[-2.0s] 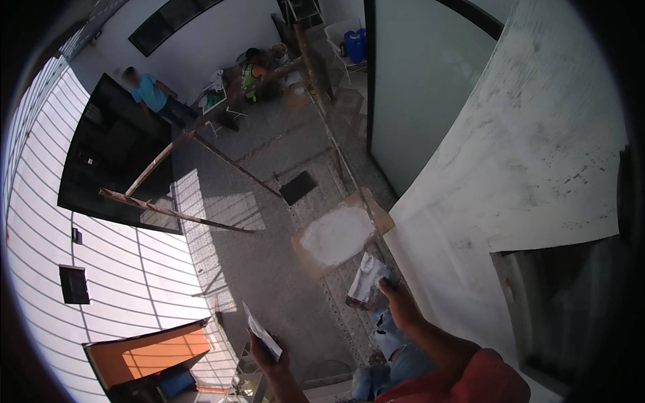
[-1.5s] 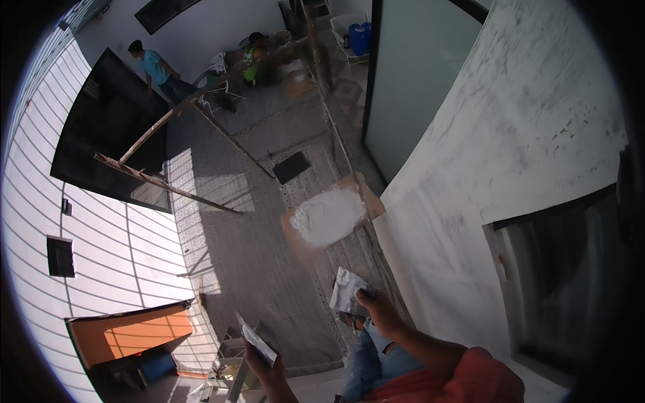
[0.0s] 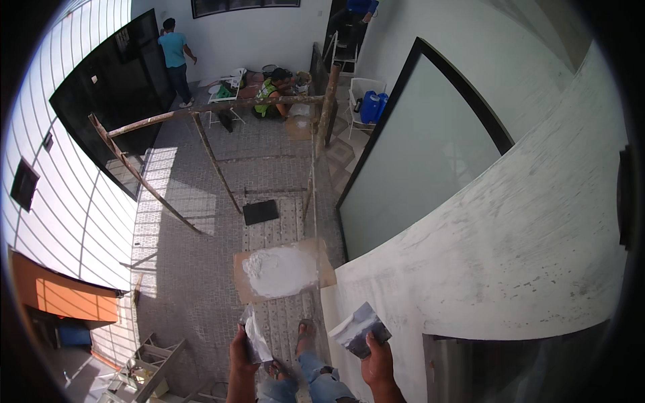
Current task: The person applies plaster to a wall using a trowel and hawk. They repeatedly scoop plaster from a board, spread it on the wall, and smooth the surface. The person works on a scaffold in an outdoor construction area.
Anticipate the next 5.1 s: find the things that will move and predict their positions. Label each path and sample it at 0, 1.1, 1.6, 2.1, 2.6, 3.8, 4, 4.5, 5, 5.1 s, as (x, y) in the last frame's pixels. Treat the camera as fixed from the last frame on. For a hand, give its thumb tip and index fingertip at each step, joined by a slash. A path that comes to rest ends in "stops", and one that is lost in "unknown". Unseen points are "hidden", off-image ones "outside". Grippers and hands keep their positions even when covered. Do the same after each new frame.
large metal plastering blade: (256, 335) outside (241, 377) (239, 359) (206, 354) outside outside hidden hidden hidden
metal putty scraper with dark grip: (360, 330) outside outside (285, 330) (290, 342) outside hidden hidden hidden hidden
left hand: (239, 323)/(255, 316) outside (223, 366)/(243, 362) (219, 339)/(238, 334) (189, 339)/(202, 339) outside outside unknown
right hand: (370, 332)/(365, 325) outside/(326, 398) outside (289, 348)/(265, 338) (292, 349)/(285, 337) outside unknown

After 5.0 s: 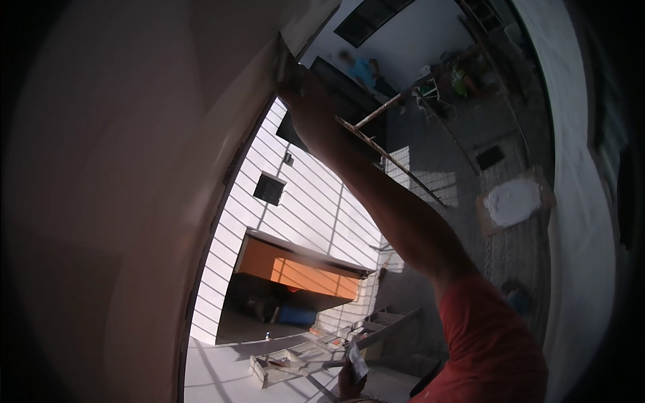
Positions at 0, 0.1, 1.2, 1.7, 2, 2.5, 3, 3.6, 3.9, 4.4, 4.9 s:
large metal plastering blade: (358, 362) (356, 364) (353, 335) (359, 323) (358, 317) (369, 327) (394, 327) (438, 244) (436, 238) (441, 220) (436, 200)
metal putty scraper with dark grip: (286, 66) (271, 87) (446, 252) (443, 235) (406, 237) (433, 241) (485, 270) (522, 177) (515, 163) (491, 150) (470, 138)
left hand: (350, 367)/(349, 359) (345, 364)/(353, 359) (341, 331)/(350, 330) (349, 320)/(360, 317) (348, 314)/(358, 312) (358, 328)/(366, 325) (382, 308)/(391, 307) (430, 238)/(438, 237) (432, 229)/(439, 228) (434, 213)/(441, 213) (429, 196)/(435, 197)
right hand: (277, 88)/(280, 72) (260, 116)/(265, 90) (450, 249)/(447, 248) (447, 237)/(442, 235) (416, 237)/(412, 239) (441, 237)/(437, 234) (489, 270)/(484, 270) (527, 176)/(524, 187) (518, 161)/(515, 170) (495, 146)/(493, 157) (471, 134)/(471, 145)

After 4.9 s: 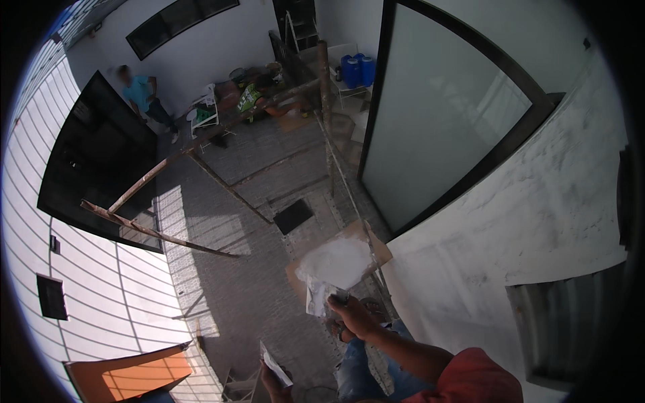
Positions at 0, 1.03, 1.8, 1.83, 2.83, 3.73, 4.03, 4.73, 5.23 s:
large metal plastering blade: (274, 365) (289, 295) (267, 290) (267, 286) (265, 299) (267, 300) (268, 298) (271, 294) (274, 294)
metal putty scraper with dark grip: (324, 299) (344, 241) (316, 266) (316, 267) (324, 250) (323, 259) (323, 260) (321, 275) (319, 276)
left hand: (260, 360)/(270, 361) (277, 294)/(282, 289) (259, 291)/(262, 286) (258, 287)/(262, 282) (257, 299)/(259, 295) (256, 298)/(259, 294) (259, 299)/(260, 292) (260, 296)/(261, 290) (263, 295)/(265, 289)
right hand: (330, 298)/(327, 307) (347, 240)/(344, 245) (319, 268)/(324, 266) (320, 268)/(325, 266) (327, 251)/(324, 250) (330, 261)/(326, 261) (330, 262)/(326, 263) (326, 273)/(321, 276) (322, 274)/(320, 276)

